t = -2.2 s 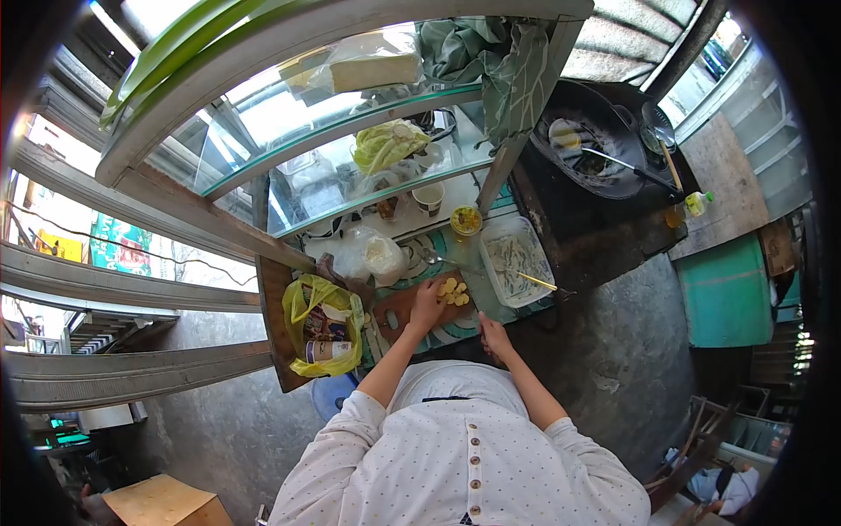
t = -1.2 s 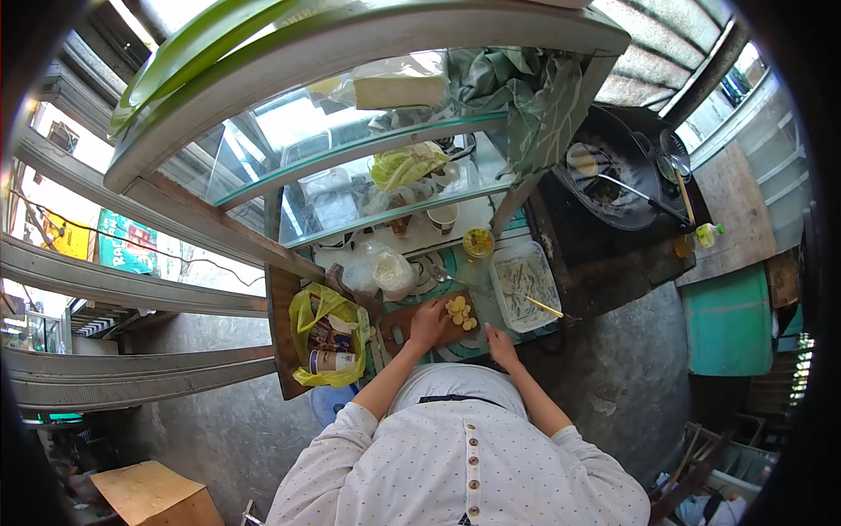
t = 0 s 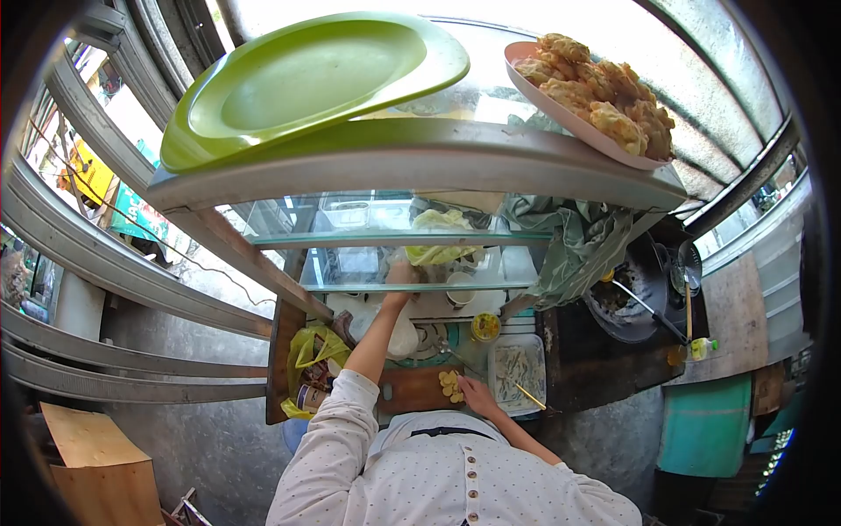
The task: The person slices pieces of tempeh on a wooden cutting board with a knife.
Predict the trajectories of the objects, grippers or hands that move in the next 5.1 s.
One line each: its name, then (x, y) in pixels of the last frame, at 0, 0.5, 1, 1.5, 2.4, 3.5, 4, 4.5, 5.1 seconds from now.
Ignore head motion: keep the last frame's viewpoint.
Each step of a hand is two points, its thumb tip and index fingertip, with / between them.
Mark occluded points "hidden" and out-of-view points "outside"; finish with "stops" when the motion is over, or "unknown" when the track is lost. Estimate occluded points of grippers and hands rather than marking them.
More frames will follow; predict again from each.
kitchen knife: (456, 358) (454, 354) (444, 355) (445, 357) (445, 351) (432, 338) (435, 333) (426, 328) (442, 348)
clear plastic bag of brown tempeh pieces: hidden hidden hidden hidden (409, 272) (397, 304) (402, 308) (400, 302) (402, 300)
left hand: (415, 270)/(413, 264) (412, 263)/(413, 261) (414, 266)/(411, 266) (428, 279)/(425, 275) (406, 280)/(404, 272) (393, 310)/(390, 303) (410, 310)/(408, 307) (412, 309)/(405, 308) (413, 304)/(411, 298)
right hand: (460, 377)/(461, 390) (457, 368)/(458, 381) (454, 369)/(456, 382) (452, 369)/(454, 380) (449, 356)/(451, 364) (435, 335)/(439, 338) (438, 344)/(448, 339) (428, 335)/(435, 330) (448, 352)/(453, 350)

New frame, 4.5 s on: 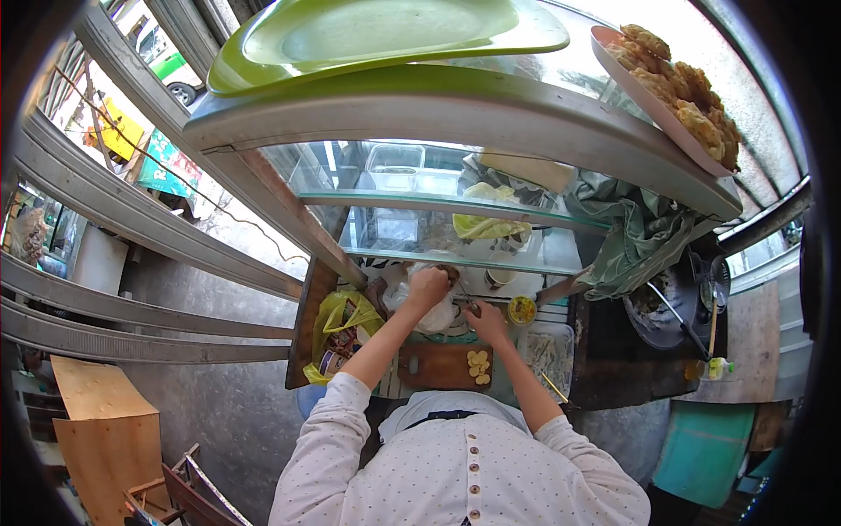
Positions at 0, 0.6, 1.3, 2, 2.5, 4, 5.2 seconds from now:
kitchen knife: (463, 304) (476, 327) (480, 327) (481, 327) (482, 325) (453, 398) (444, 386)
left hand: (451, 283)/(443, 281) (451, 279)/(450, 272) (450, 281)/(448, 275) (450, 277)/(444, 276) (451, 280)/(450, 276) (431, 381)/(428, 367) (430, 377)/(430, 369)
right hand: (465, 312)/(471, 307) (482, 331)/(486, 330) (483, 335)/(487, 333) (484, 337)/(488, 335) (484, 338)/(486, 334) (457, 395)/(456, 413) (454, 394)/(453, 412)

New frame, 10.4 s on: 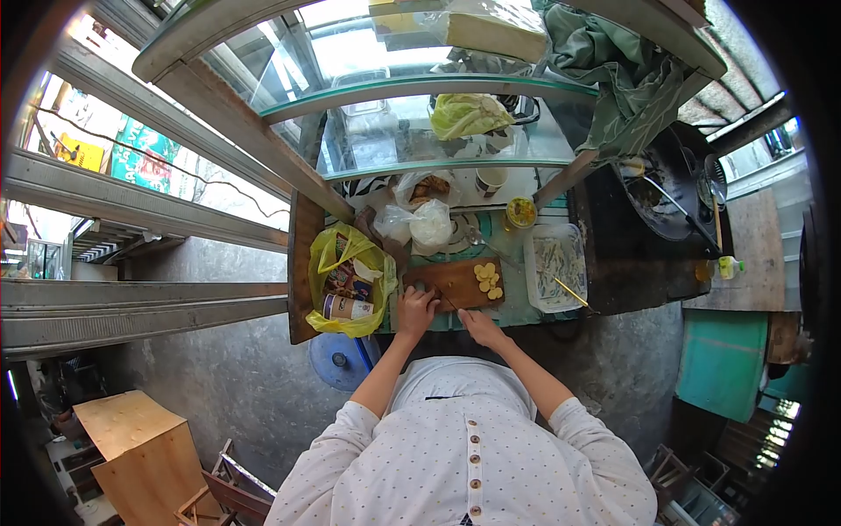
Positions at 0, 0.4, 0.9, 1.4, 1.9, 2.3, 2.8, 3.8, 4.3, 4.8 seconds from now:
kitchen knife: (453, 308) (452, 310) (461, 316) (455, 275) (457, 291) (438, 280) (387, 256) (434, 222) (490, 316) (477, 313)
brown piece of tempeh: (431, 297) (429, 296) (423, 298) (418, 301) (412, 315) (410, 316) (409, 317) (424, 304) (439, 298) (436, 300)
left hand: (437, 302)/(432, 293) (437, 302)/(433, 293) (432, 299)/(425, 290) (427, 299)/(419, 290) (421, 313)/(412, 304) (417, 315)/(409, 307) (418, 316)/(411, 308) (434, 304)/(428, 294) (448, 303)/(441, 284) (446, 305)/(437, 290)
right hand: (460, 308)/(466, 324) (459, 311)/(461, 318) (470, 319)/(474, 332) (452, 298)/(467, 287) (458, 306)/(468, 293) (447, 292)/(452, 281) (388, 270)/(389, 256) (426, 234)/(438, 222) (488, 331)/(497, 328) (482, 332)/(490, 331)

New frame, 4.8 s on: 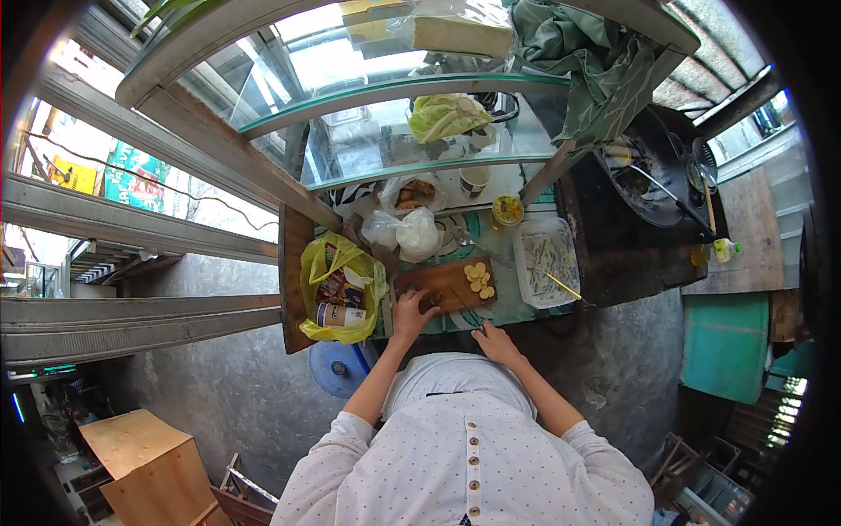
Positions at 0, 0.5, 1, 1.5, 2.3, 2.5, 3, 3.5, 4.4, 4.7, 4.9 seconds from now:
kitchen knife: (469, 313) (467, 318) (468, 314) (461, 319) (457, 317) (458, 313) (457, 316) (456, 315) (451, 300) (449, 298) (452, 306)
left hand: (438, 308)/(428, 293) (440, 302)/(432, 293) (445, 297)/(440, 288) (444, 294)/(439, 284) stops
right hand: (475, 332)/(484, 330) (472, 327)/(480, 331) (475, 319)/(477, 331) (475, 321)/(475, 332) (468, 323)/(471, 327) (467, 321)/(470, 324) (467, 317)/(467, 322) (466, 315)/(468, 322) (461, 315)/(458, 329) stops

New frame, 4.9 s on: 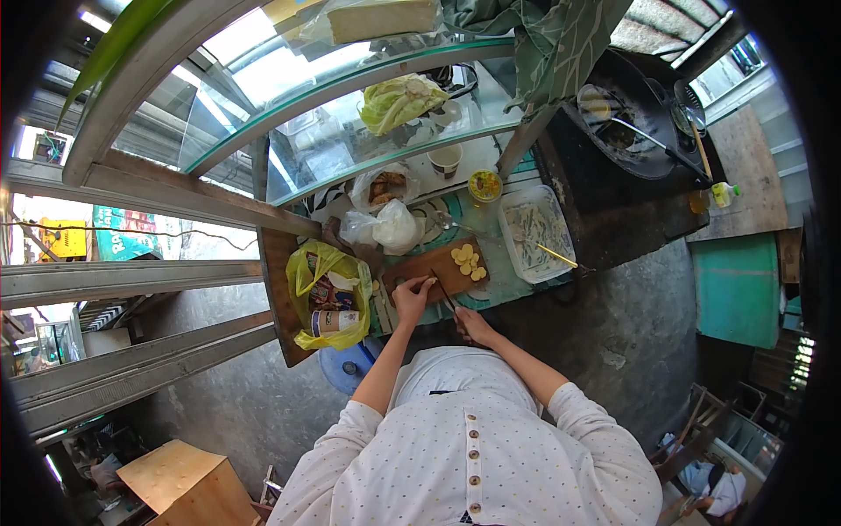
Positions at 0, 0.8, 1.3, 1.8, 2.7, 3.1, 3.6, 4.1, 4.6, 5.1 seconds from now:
right hand: (457, 305)/(457, 320) (465, 309)/(467, 313) (467, 312)/(470, 313) (464, 313)/(469, 312) (454, 303)/(460, 306) (453, 302)/(458, 305) (455, 302)/(460, 307) (456, 302)/(461, 311) (456, 306)/(459, 320) (468, 309)/(474, 324)

